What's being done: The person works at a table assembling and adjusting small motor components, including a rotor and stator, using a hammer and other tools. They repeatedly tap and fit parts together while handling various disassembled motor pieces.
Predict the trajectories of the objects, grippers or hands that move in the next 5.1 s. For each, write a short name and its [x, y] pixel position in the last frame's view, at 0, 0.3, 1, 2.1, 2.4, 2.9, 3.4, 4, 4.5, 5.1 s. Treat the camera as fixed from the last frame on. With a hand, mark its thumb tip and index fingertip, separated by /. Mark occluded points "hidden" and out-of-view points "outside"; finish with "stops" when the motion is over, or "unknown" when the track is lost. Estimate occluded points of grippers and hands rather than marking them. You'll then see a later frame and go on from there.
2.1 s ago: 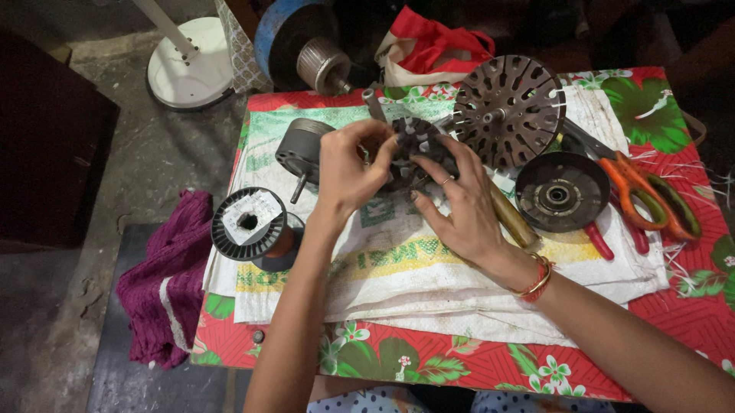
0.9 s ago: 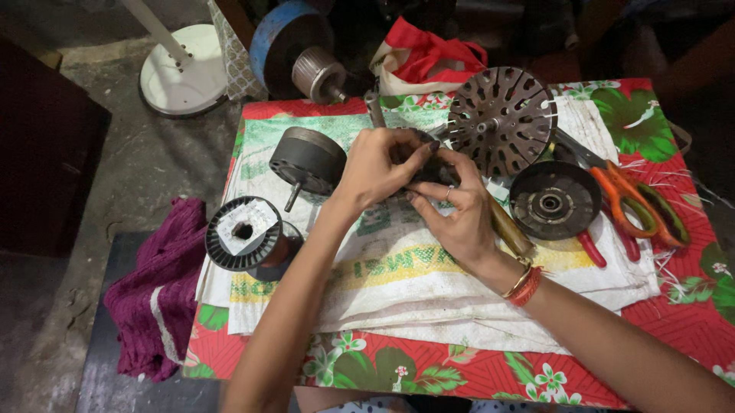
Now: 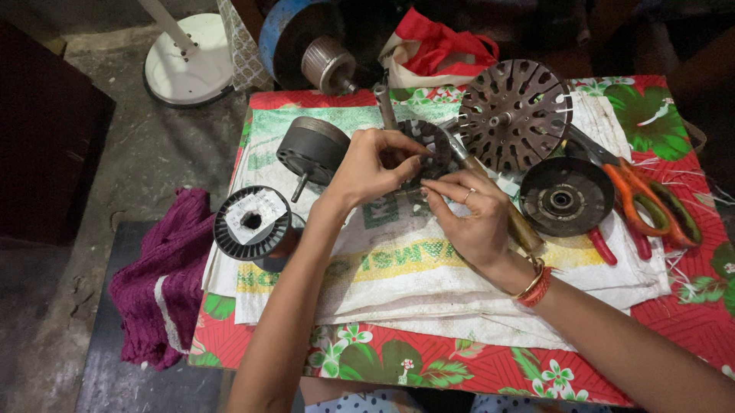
left hand: [414, 163]/[425, 153] [420, 172]/[425, 157] [413, 173]/[425, 159] [419, 172]/[428, 164] [400, 171]/[421, 158] [410, 178]/[415, 164] [409, 180]/[411, 167] [408, 174]/[409, 164] [429, 206]/[407, 164] [411, 199]/[409, 168]
right hand: [429, 195]/[427, 181] [429, 195]/[429, 182] [425, 198]/[425, 187] [432, 192]/[430, 183] [423, 205]/[421, 196] [426, 208]/[425, 195] [425, 212]/[423, 204] [431, 204]/[432, 191] [439, 198]/[443, 189] [446, 183]/[448, 178]

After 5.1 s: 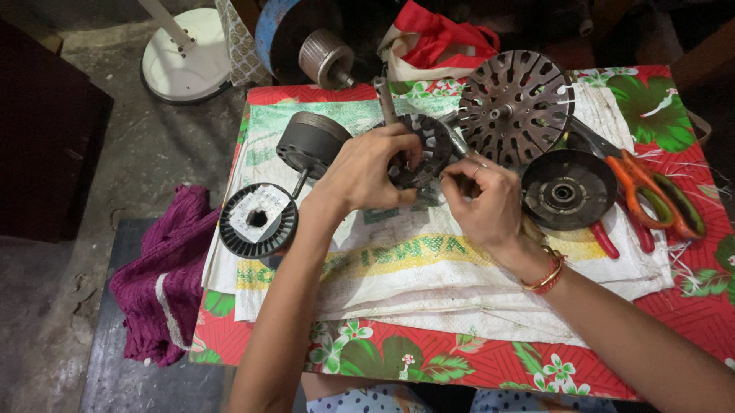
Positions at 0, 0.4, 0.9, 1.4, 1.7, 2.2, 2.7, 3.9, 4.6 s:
dark slotted stator with shaft and white inserts: [412, 150] [411, 150] [410, 151] [412, 151] [412, 151] [413, 153] [405, 154] [400, 157] [399, 158]
left hand: [410, 195]/[409, 163] [414, 186]/[407, 172] [410, 153]/[408, 144] [401, 149]/[393, 145] [400, 158]/[386, 159] [391, 147]/[385, 146] [397, 165]/[390, 159] [397, 180]/[385, 180] [396, 178]/[386, 177]
right hand: [446, 178]/[448, 173] [447, 176]/[449, 171] [449, 171]/[449, 163] [447, 172]/[449, 166] [450, 173]/[452, 162] [423, 197]/[425, 156] [428, 200]/[428, 153] [426, 197]/[423, 164] [426, 193]/[422, 166]

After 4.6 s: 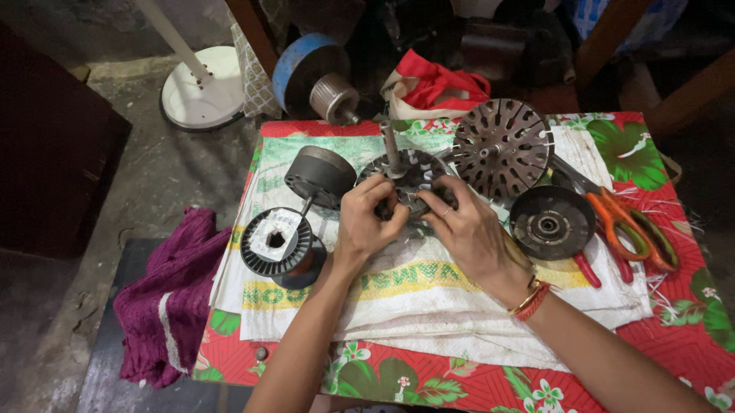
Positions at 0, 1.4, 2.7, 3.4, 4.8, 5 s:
black spool of copper wire: [285, 248] [285, 248] [343, 265] [330, 182] [406, 184] [365, 184]
left hand: [399, 204]/[390, 203] [410, 208]/[404, 204] [347, 264]/[333, 202] [326, 185]/[327, 167] [418, 206]/[407, 145] [330, 180]/[371, 152]
right hand: [426, 219]/[423, 193] [421, 224]/[416, 193] [415, 216]/[417, 205] [420, 213]/[420, 201] [387, 264]/[379, 271] [409, 228]/[403, 235]

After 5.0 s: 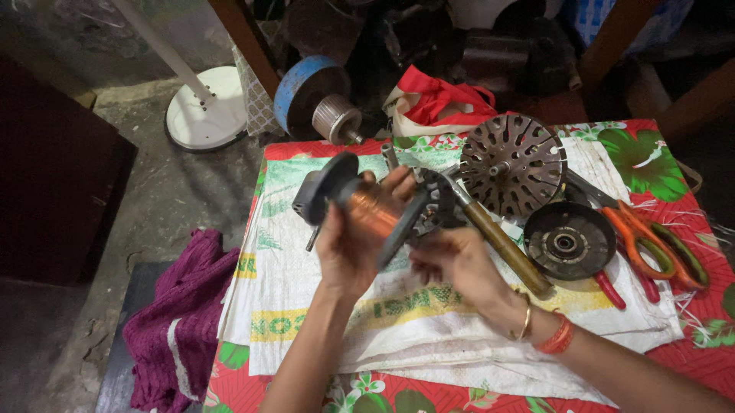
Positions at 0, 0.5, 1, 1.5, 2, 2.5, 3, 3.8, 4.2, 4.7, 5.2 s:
black spool of copper wire: [370, 212] [336, 197] [381, 218] [364, 229] [347, 202] [382, 214] [326, 201] [171, 276] hidden hidden hidden
left hand: [334, 209]/[376, 178] [360, 201]/[336, 170] [403, 242]/[385, 207] [349, 221]/[379, 199] [372, 202]/[350, 175] [404, 231]/[379, 191] [284, 191]/[311, 170] [201, 268]/[177, 259] [149, 351]/[85, 352] [395, 232]/[405, 247] [462, 235]/[486, 216]
right hand: [417, 251]/[411, 259] [502, 184]/[498, 192] [436, 234]/[441, 214] [467, 198]/[460, 193] [508, 177]/[515, 176] [412, 268]/[443, 178] [425, 263]/[420, 269] [447, 233]/[445, 244] [408, 296]/[419, 292] [422, 280]/[422, 271] [424, 283]/[425, 271]

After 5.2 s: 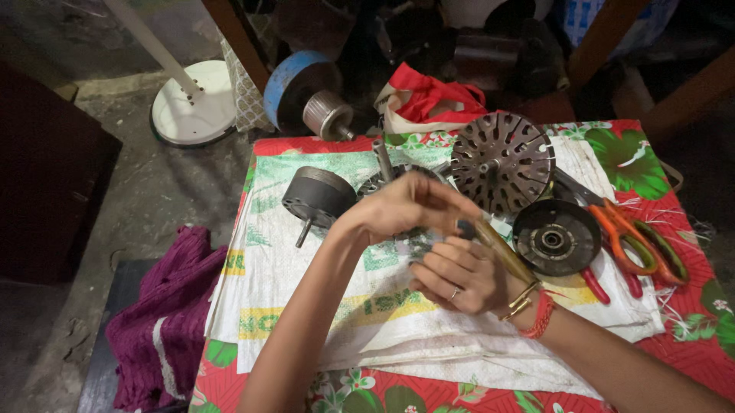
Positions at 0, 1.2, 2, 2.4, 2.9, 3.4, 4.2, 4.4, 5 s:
left hand: [451, 232]/[475, 213] [338, 116]/[345, 94] [337, 228]/[349, 195] [384, 198]/[409, 144] [415, 228]/[417, 197] [398, 229]/[416, 205] [390, 216]/[404, 198] [394, 210]/[406, 196] [399, 219]/[411, 206]
right hand: [414, 279]/[415, 267] [440, 227]/[440, 198] [417, 225]/[419, 181] [416, 230]/[392, 223] [397, 260]/[389, 250] [408, 260]/[399, 251] [423, 249]/[423, 242] [422, 252]/[424, 250] [415, 277]/[418, 279]

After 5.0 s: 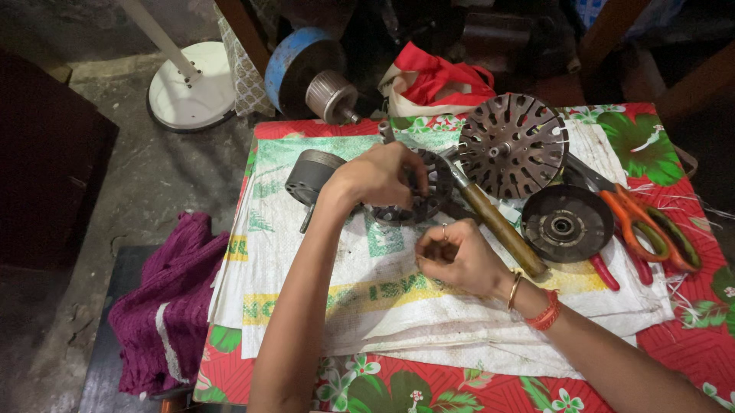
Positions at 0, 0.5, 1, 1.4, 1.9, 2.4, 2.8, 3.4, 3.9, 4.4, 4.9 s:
left hand: [406, 205]/[418, 191] [418, 199]/[424, 184] [414, 199]/[427, 183] [410, 188]/[429, 179] [403, 187]/[424, 178] [401, 189]/[425, 179] [406, 189]/[427, 179] [437, 188]/[449, 179] [427, 177]/[439, 179] [441, 188]/[438, 170] [414, 176]/[424, 160]
right hand: [421, 264]/[424, 266] [439, 249]/[445, 244] [440, 237]/[449, 235] [435, 240]/[438, 222] [446, 221]/[451, 213] [460, 208]/[467, 194] [461, 192]/[467, 183] [459, 191]/[464, 184] [448, 206]/[450, 193] [449, 206]/[448, 193] [441, 220]/[439, 206]

